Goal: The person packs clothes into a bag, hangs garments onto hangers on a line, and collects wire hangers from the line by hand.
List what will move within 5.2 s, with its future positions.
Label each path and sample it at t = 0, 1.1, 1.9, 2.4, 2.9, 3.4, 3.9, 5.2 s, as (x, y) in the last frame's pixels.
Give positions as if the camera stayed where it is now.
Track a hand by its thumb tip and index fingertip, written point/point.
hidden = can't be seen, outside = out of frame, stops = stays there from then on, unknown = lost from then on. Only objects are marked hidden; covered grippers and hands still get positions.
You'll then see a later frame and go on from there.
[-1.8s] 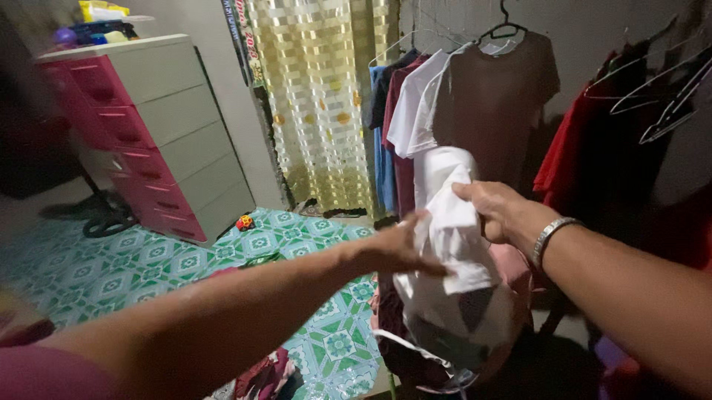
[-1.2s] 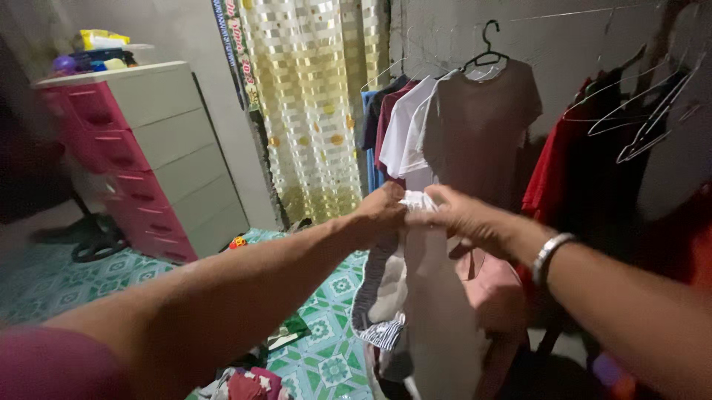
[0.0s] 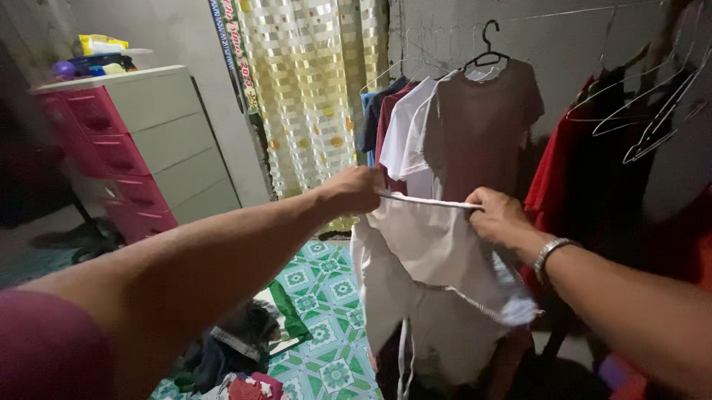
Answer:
white garment with striped trim: (434, 283) (421, 313) (345, 354) (365, 373) (394, 386) (400, 378) (400, 374) (413, 364)
cream pants with black print: (443, 348) (443, 348) (443, 348) (443, 348) (443, 348) (451, 353) (447, 346) (448, 240)
left hand: (366, 199)/(374, 199) (346, 245)/(356, 235) (327, 296)/(352, 274) (346, 314)/(373, 300) (391, 337)/(412, 317) (395, 318)/(406, 293) (388, 309)/(399, 293) (434, 246)/(409, 219)
right hand: (476, 213)/(469, 207) (460, 216)/(450, 215) (403, 238)/(404, 240) (417, 298)/(416, 300) (426, 328)/(421, 317) (432, 342)/(431, 337) (431, 333)/(429, 330) (449, 151)/(445, 151)

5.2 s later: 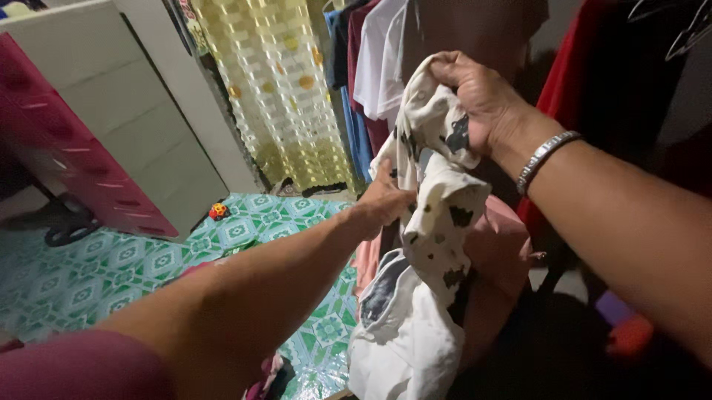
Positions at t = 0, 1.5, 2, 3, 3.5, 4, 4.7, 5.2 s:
white garment with striped trim: (403, 339) outside stops
cream pants with black print: (439, 189) (443, 128) (440, 180) (408, 188) (441, 217) (452, 247) (398, 203) (433, 210)
left hand: (422, 194)/(390, 163) (419, 9)/(415, 27) (435, 44)/(409, 54) (360, 96)/(363, 84) (478, 107)/(457, 55) (445, 101)/(443, 101) (326, 94)/(331, 77) (350, 97)/(352, 93)
right hand: (436, 60)/(430, 61) outside/(458, 27) (451, 22)/(451, 33) (498, 43)/(497, 29) (473, 7)/(467, 12) outside/(462, 1) (492, 35)/(487, 10) (532, 51)/(525, 39)

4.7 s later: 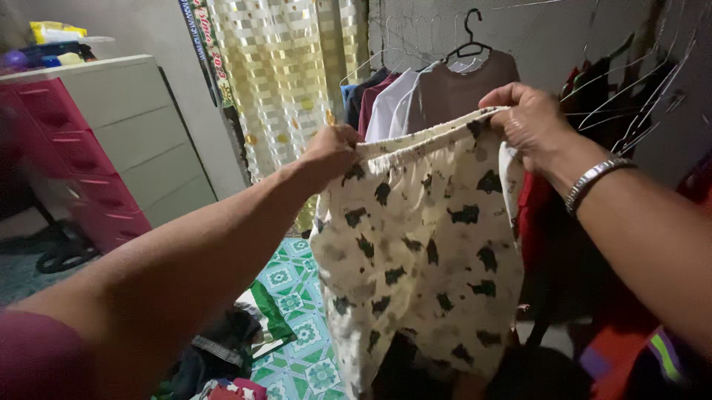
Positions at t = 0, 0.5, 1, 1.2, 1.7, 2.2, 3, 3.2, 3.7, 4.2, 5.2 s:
cream pants with black print: (417, 244) (443, 252) (512, 295) (594, 356) hidden outside hidden hidden hidden hidden hidden
left hand: (355, 153)/(360, 140) (373, 156)/(374, 152) (393, 161)/(388, 158) (385, 173)/(378, 159) (461, 220)/(471, 180) (481, 170)/(491, 158) outside outside/(662, 252) outside outside outside
right hand: (488, 124)/(485, 107) (518, 137)/(513, 128) (565, 136)/(554, 129) (629, 126)/(609, 120) outside outside outside outside outside outside outside

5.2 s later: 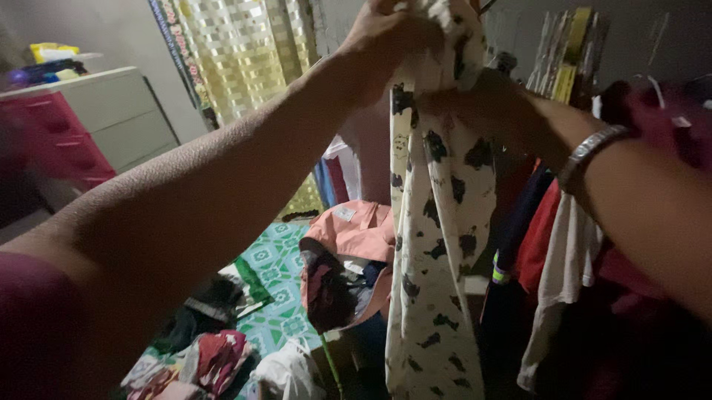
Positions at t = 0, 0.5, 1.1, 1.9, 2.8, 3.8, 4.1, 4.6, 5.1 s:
cream pants with black print: (439, 222) (381, 244) (220, 241) (270, 261) (287, 280) (298, 307) stops
navy blue garment: (374, 270) (374, 270) (374, 270) (374, 270) (374, 270) (334, 235) (329, 231) (315, 243) (310, 242)
left hand: (435, 36)/(435, 26) (369, 116)/(364, 94) (280, 172)/(286, 153) (265, 265)/(264, 260) (307, 235)/(301, 207) (333, 255)/(332, 244) (327, 230)/(324, 223) (299, 214)/(304, 216) (302, 220)/(301, 212)
right hand: (431, 99)/(430, 90) (383, 66)/(381, 67) (324, 112)/(317, 108) (305, 229)/(291, 231) (301, 228)/(298, 229) (337, 236)/(334, 238) (313, 219)/(305, 218) (320, 227)/(319, 220) (318, 219)/(312, 216)

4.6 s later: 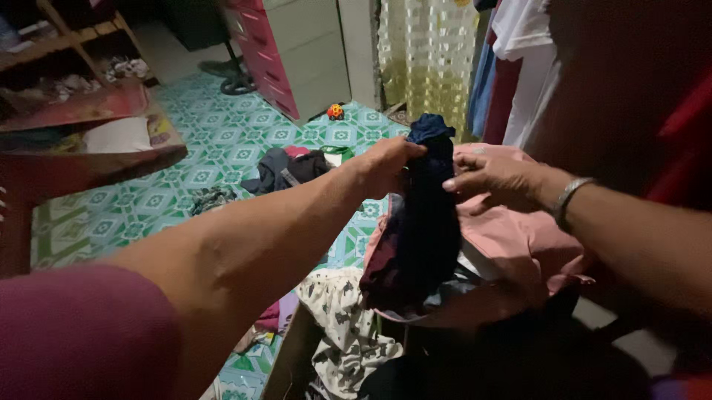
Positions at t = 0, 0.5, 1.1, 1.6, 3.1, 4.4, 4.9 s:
navy blue garment: (428, 217) (420, 217) (434, 259) (433, 266) (433, 266) (470, 194) (414, 239)
plain white garment: (478, 262) (478, 262) (478, 262) (478, 262) (478, 262) (510, 223) (452, 253)
left hand: (424, 150)/(430, 155) (425, 161)/(428, 146) (443, 215)/(444, 198) (448, 235)/(442, 211) (442, 263)/(446, 221) (488, 212)/(442, 175) (429, 209)/(415, 186)
right hand: (448, 185)/(451, 171) (449, 170)/(443, 161) (466, 253)/(463, 241) (498, 222)/(505, 207) (495, 279)/(460, 242) (504, 178)/(500, 162) (498, 230)/(484, 210)

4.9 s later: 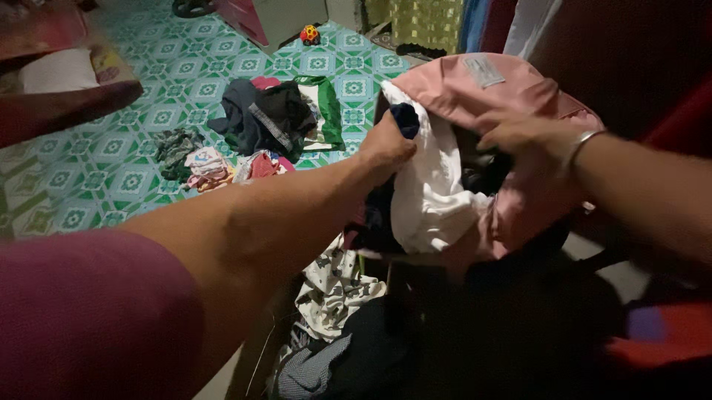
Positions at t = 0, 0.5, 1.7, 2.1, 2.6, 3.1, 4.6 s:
navy blue garment: (392, 178) (389, 179) (399, 122) (358, 196) (364, 197) (377, 197) (339, 230)
plain white garment: (432, 189) (424, 189) (422, 176) (414, 176) (414, 192) (420, 223) (393, 242)
gray-green garment: hidden (473, 159) (479, 144) (466, 113) (460, 150) (423, 145) (399, 146)
left hand: (408, 145)/(393, 120) (406, 151)/(392, 117) (402, 139)/(396, 97) (382, 142)/(357, 107) (376, 172)/(354, 152) (408, 136)/(388, 159) (376, 159)/(373, 159)
right hand: (481, 165)/(468, 145) (501, 159)/(495, 148) (491, 132)/(484, 123) (492, 92)/(487, 92) (474, 156)/(466, 136) (425, 163)/(420, 162) (395, 166)/(387, 176)

